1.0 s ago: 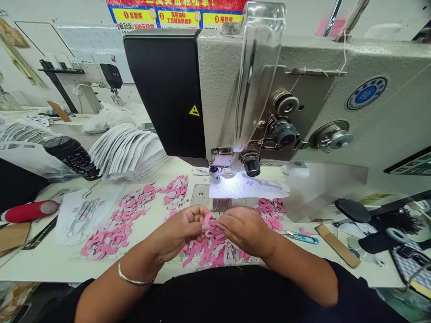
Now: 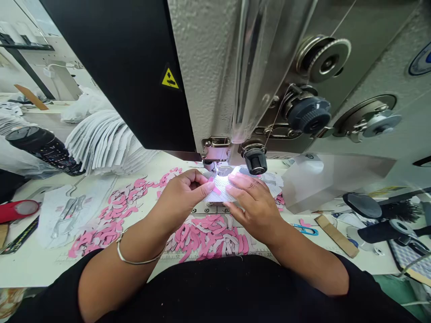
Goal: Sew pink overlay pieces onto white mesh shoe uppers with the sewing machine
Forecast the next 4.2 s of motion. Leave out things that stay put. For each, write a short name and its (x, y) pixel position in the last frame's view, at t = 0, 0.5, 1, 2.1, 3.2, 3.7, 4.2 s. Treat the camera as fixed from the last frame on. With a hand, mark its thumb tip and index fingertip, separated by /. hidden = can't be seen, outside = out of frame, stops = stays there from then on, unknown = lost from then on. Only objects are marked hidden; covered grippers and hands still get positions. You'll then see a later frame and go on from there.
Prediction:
curved pink overlay piece: (215, 189) (216, 189) (215, 187) (217, 187) (220, 181) stops
left hand: (215, 184)/(207, 188) (215, 184)/(207, 186) (212, 182)/(205, 185) (218, 180)/(212, 172) (216, 179)/(212, 176) (218, 178)/(211, 173) (218, 198)/(226, 184)
right hand: (228, 202)/(226, 190) (229, 202)/(219, 193) (228, 201)/(219, 192) (225, 203)/(222, 192) (235, 190)/(223, 185) (235, 190)/(221, 183) (236, 205)/(227, 200)

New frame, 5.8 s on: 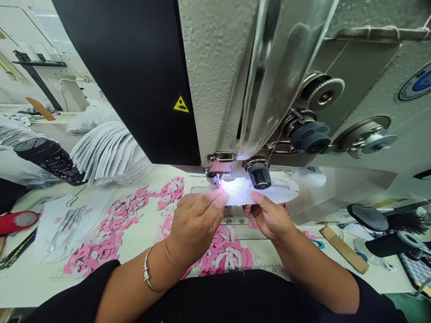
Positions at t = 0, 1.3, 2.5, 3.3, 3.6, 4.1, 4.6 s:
white mesh shoe upper: (256, 191) (266, 206) (243, 204) (244, 209) (241, 215) (244, 200) (234, 204)
curved pink overlay piece: (221, 191) (220, 181) (216, 223) (227, 252) (226, 258) (221, 234) (216, 234)
left hand: (219, 208)/(228, 195) (208, 196)/(216, 189) (197, 227)/(197, 218) (195, 205)/(184, 211) (196, 209)/(193, 219) (133, 202)/(127, 208) unknown

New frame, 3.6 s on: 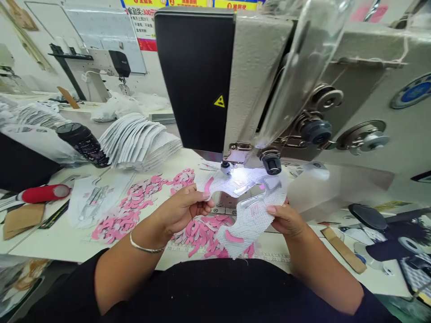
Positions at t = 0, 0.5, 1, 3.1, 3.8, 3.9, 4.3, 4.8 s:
white mesh shoe upper: (251, 199) (252, 191) (243, 193) (237, 195) (236, 190) stops
curved pink overlay piece: (233, 238) (228, 221) (225, 217) (221, 221) (237, 220) (238, 219) (238, 219) (241, 221)
small pink overlay piece: hidden (146, 189) hidden (230, 186) (234, 181) stops
left hand: (210, 193)/(207, 200) (152, 185)/(147, 190) unknown
right hand: (268, 210)/(254, 206) (249, 229)/(241, 226) (258, 249)/(254, 250) (243, 194)/(234, 190) (248, 186)/(237, 185) (248, 186)/(238, 185) (246, 186)/(238, 185) (247, 185)/(240, 182)

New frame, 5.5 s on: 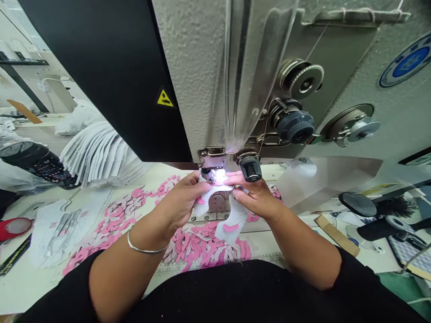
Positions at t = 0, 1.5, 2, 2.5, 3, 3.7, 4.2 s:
white mesh shoe upper: (224, 195) (222, 201) (225, 206) (224, 206) (226, 203) (219, 203) (216, 205)
left hand: (216, 185)/(211, 184) (212, 195)/(215, 188) (200, 192)/(210, 197) (208, 194)/(220, 189) (213, 199)/(219, 187) (211, 198)/(216, 187) (209, 196)/(215, 185)
right hand: (234, 190)/(224, 187) (230, 198)/(222, 188) (233, 195)/(222, 185) (234, 194)/(223, 185) (235, 194)/(222, 186) (233, 198)/(222, 188) (229, 200)/(219, 188)

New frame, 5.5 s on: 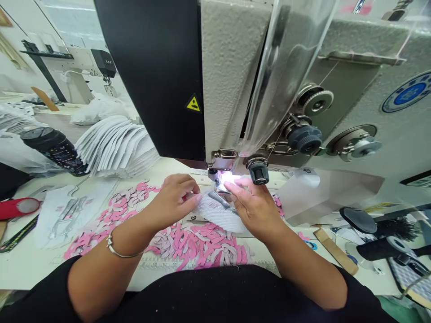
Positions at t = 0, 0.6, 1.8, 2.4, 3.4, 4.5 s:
white mesh shoe upper: (221, 203) (222, 189) (231, 189) (231, 189) (223, 200) (219, 200)
curved pink overlay piece: hidden (201, 189) (199, 189) hidden (202, 211) (201, 210)
small pink overlay piece: hidden hidden (166, 197) (213, 198) (217, 197) (219, 196)
left hand: (201, 196)/(198, 198) (175, 167)/(175, 168) (166, 203)/(170, 194) (210, 196)/(203, 196) (215, 194)/(208, 196) (218, 191)/(208, 192)
right hand: (234, 195)/(226, 184) (235, 199)/(227, 186) (228, 218)/(223, 208) (231, 211)/(229, 208) (233, 206)/(226, 201) (232, 206)/(220, 199)

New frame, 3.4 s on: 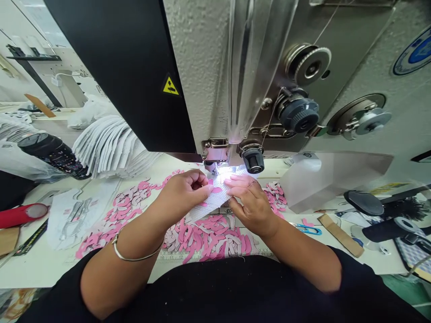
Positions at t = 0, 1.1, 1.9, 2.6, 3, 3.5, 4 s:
curved pink overlay piece: (201, 205) (200, 204) (206, 205) (209, 203) (209, 203) (210, 201) (208, 195)
small pink overlay piece: (215, 190) (218, 189) (221, 186) (222, 185) (221, 184) (221, 181) (221, 178)
left hand: (213, 187)/(206, 189) (216, 184)/(206, 186) (221, 182)/(210, 184) (222, 181)/(215, 178) (222, 180)/(216, 176) (221, 180)/(216, 176) (217, 180)/(213, 179)
right hand: (232, 198)/(224, 193) (231, 198)/(218, 192) (235, 191)/(223, 188) (236, 188)/(226, 186) (236, 188)/(225, 187) (235, 185)/(226, 184) (235, 187)/(224, 181)

